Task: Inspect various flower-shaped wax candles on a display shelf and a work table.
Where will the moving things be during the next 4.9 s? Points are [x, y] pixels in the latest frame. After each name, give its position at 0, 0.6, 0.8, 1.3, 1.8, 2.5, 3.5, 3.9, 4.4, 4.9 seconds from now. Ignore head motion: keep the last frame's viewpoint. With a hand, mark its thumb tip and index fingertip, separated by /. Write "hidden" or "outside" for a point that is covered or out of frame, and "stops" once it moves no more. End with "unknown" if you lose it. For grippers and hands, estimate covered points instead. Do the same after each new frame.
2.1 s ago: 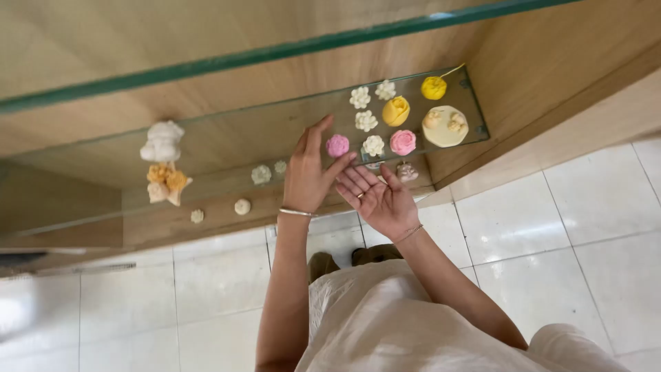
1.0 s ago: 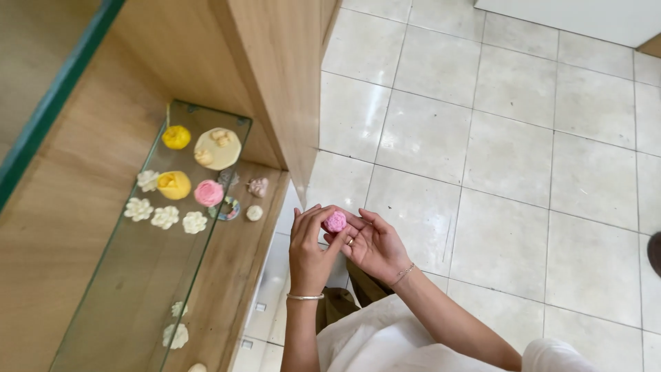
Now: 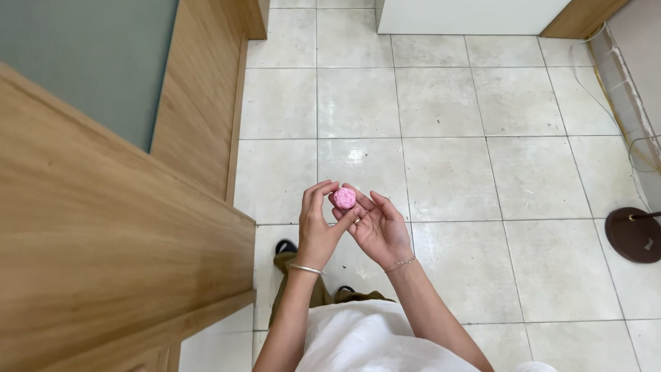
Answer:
small bright pink flower candle: [344, 198] [299, 17] outside outside outside outside outside outside outside outside
left hand: [357, 209]/[336, 185] [306, 35]/[298, 9] [298, 1]/outside outside outside outside outside outside outside outside
right hand: [375, 193]/[346, 186] [329, 28]/[306, 23] outside outside outside outside outside outside outside outside

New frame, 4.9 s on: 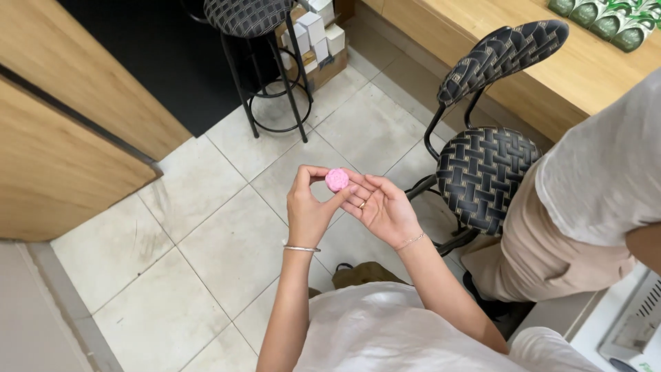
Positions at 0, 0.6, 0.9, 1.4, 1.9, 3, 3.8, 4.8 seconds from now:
small bright pink flower candle: [337, 180] [354, 59] [353, 8] outside outside outside stops
left hand: [352, 186]/[326, 175] [357, 69]/[355, 54] [352, 18]/[351, 6] outside outside outside outside [406, 36]/[408, 43]
right hand: [371, 176]/[342, 172] [370, 69]/[365, 64] [355, 23]/[368, 18] outside outside outside outside [391, 86]/[393, 91]

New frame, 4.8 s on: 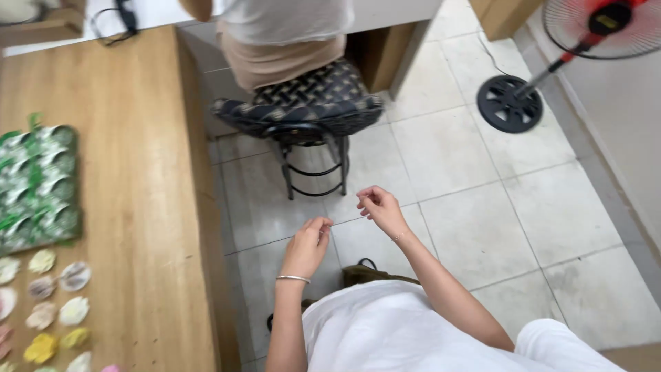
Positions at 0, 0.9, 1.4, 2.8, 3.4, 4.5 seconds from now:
left hand: [325, 233]/[328, 224] [501, 90]/[504, 86] outside outside outside outside
right hand: [363, 199]/[359, 198] [523, 102]/[517, 98] [545, 9]/[540, 9] outside outside outside

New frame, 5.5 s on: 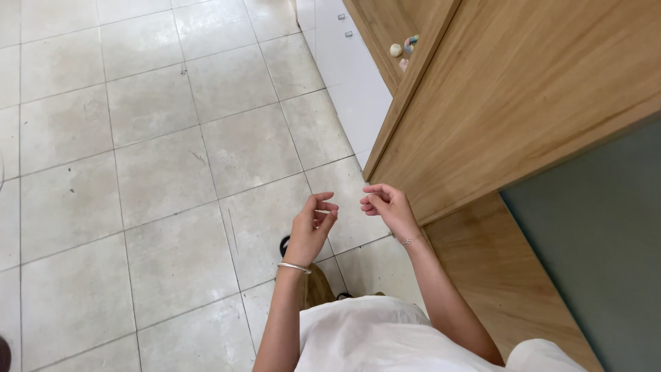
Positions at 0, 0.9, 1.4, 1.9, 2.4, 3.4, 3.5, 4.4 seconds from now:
light pink rose candle: hidden outside outside outside outside [370, 17] [367, 26] [322, 173]
left hand: [334, 212]/[331, 196] [317, 10]/outside outside outside outside [360, 4]/outside [357, 13]/[377, 7] [308, 161]/[345, 163]
right hand: [372, 194]/[365, 191] [354, 40]/[349, 38] outside outside outside [363, 23]/[381, 22] [358, 33]/[377, 33] [302, 176]/[331, 186]

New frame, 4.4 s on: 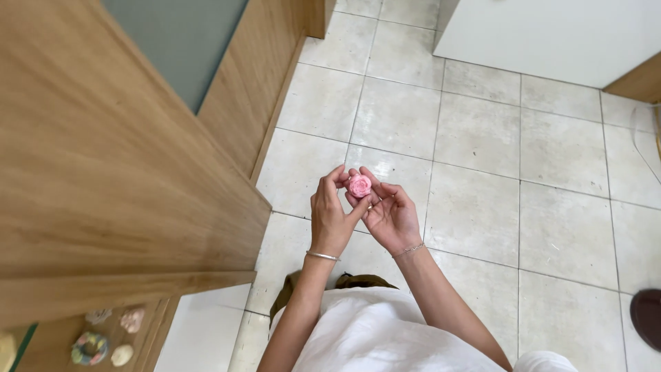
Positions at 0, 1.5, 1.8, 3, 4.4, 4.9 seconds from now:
light pink rose candle: [359, 186] outside outside outside outside outside
left hand: [369, 198]/[343, 167] outside outside outside outside outside
right hand: [383, 185]/[360, 167] outside outside outside outside outside

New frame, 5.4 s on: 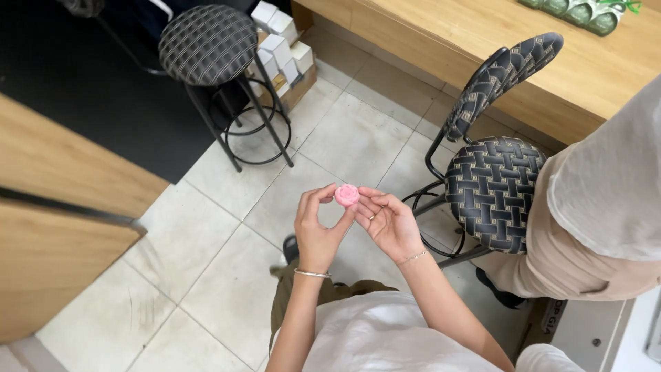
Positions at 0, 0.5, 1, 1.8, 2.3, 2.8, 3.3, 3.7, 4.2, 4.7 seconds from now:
light pink rose candle: [347, 194] [328, 41] outside outside outside outside outside outside outside hidden
left hand: [352, 206]/[334, 187] [330, 73]/[321, 51] [353, 10]/outside outside outside outside outside outside [418, 25]/[434, 30] [372, 137]/[400, 155]
right hand: [376, 197]/[360, 190] [356, 66]/[346, 65] [368, 16]/[367, 16] outside outside outside/[436, 2] [442, 3]/[441, 6] [441, 6]/[439, 9] [431, 56]/[435, 56] [348, 187]/[356, 191]

